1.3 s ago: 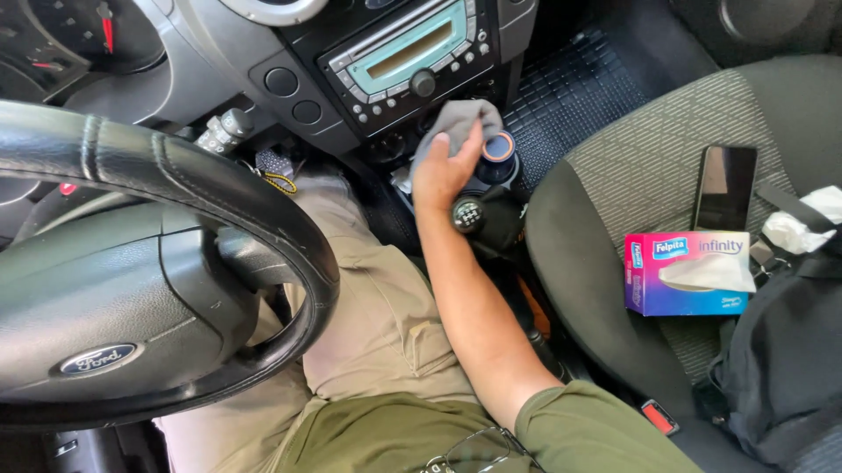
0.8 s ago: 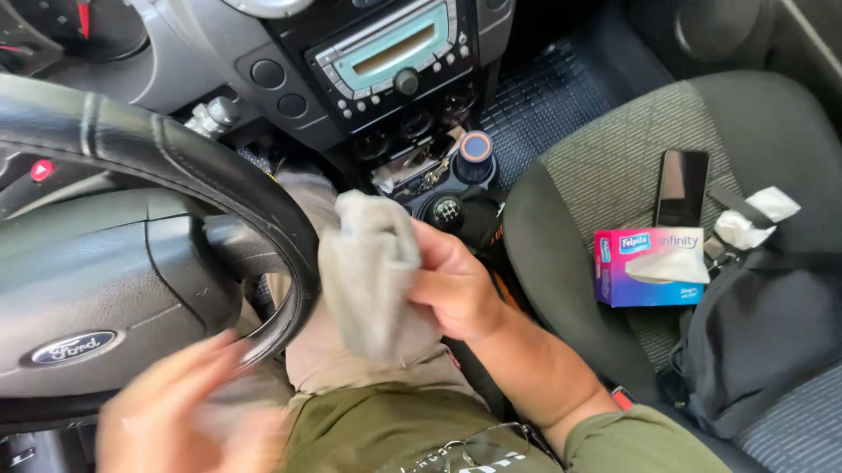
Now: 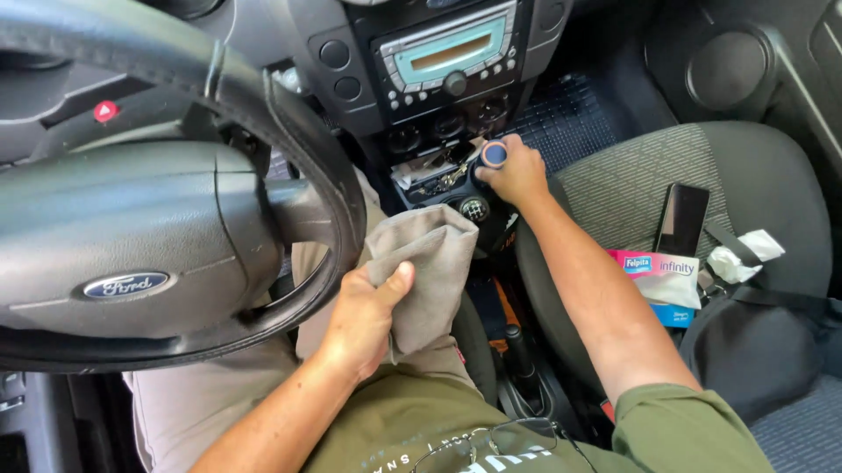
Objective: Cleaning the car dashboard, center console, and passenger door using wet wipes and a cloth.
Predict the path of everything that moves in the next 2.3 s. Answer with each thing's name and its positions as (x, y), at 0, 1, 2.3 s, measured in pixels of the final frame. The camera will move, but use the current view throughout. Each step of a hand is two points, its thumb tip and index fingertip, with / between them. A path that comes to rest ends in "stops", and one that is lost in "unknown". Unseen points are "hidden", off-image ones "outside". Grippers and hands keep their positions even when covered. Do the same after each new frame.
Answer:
gray cloth: (425, 272) (423, 236) (467, 379)
clear bottle with blue and orange lid: (493, 162) (468, 217) (409, 345)
left hand: (415, 258)/(419, 258) (475, 358)/(414, 250) (395, 385)/(440, 332)
right hand: (478, 176)/(503, 147) (458, 227)/(471, 164) (409, 308)/(394, 247)

